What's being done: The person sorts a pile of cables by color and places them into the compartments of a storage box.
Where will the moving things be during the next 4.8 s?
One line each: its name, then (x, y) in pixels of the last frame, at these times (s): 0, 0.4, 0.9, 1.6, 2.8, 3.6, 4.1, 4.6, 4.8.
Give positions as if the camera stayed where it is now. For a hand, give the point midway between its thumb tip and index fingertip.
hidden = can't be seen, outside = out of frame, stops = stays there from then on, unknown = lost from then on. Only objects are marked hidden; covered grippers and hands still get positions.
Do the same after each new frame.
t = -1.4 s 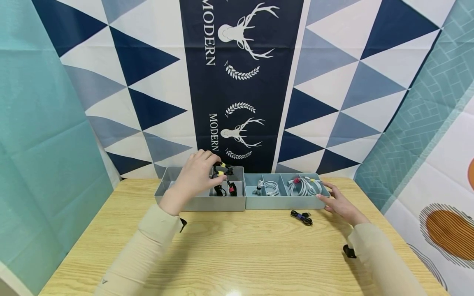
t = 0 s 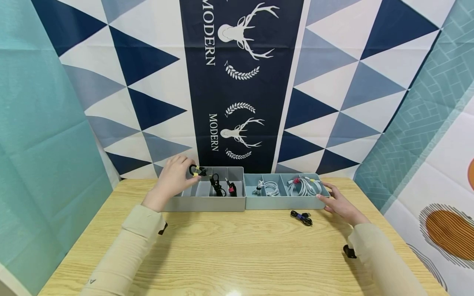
black cable with yellow tie: (198, 171) (196, 174) (198, 180) (199, 183) (201, 188) stops
left hand: (205, 172) (203, 175) (206, 181) (207, 183) (208, 186) (208, 188) (210, 184) (211, 181) (212, 180)

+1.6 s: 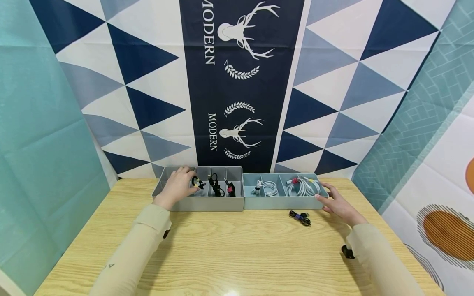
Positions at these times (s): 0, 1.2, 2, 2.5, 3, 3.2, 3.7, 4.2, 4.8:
left hand: (205, 183) (207, 186) (206, 188) (209, 184) (210, 181) (211, 180) (216, 178) (227, 180) (243, 184)

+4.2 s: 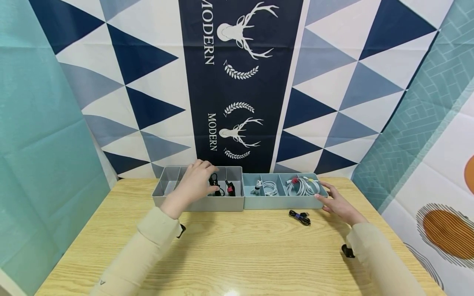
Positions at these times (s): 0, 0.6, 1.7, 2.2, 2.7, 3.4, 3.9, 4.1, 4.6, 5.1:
left hand: (226, 179) (243, 183) (273, 193) (287, 202) (293, 209) (301, 216) (303, 217) (304, 219) (305, 221) (302, 225)

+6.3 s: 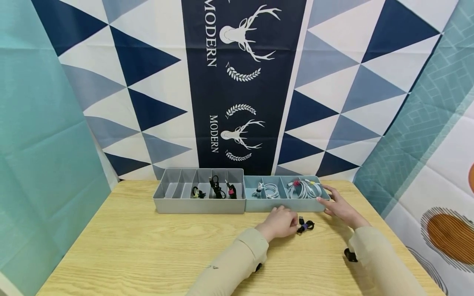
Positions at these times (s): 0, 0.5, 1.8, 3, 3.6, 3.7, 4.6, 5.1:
black cable with blue tie: (305, 226) (308, 227) (305, 226) (298, 215) (290, 208) (289, 208) (272, 193) (259, 189)
left hand: (302, 228) (315, 234) (307, 223) (302, 211) (293, 205) (292, 205) (274, 188) (261, 183)

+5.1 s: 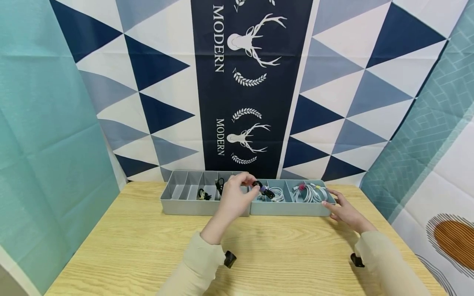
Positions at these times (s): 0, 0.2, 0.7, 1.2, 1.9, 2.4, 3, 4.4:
black cable with blue tie: (264, 190) (260, 188) (245, 178) (234, 170) (213, 161) (196, 160) (182, 163) (183, 188)
left hand: (266, 185) (261, 184) (248, 174) (236, 166) (214, 157) (197, 156) (184, 161) (186, 186)

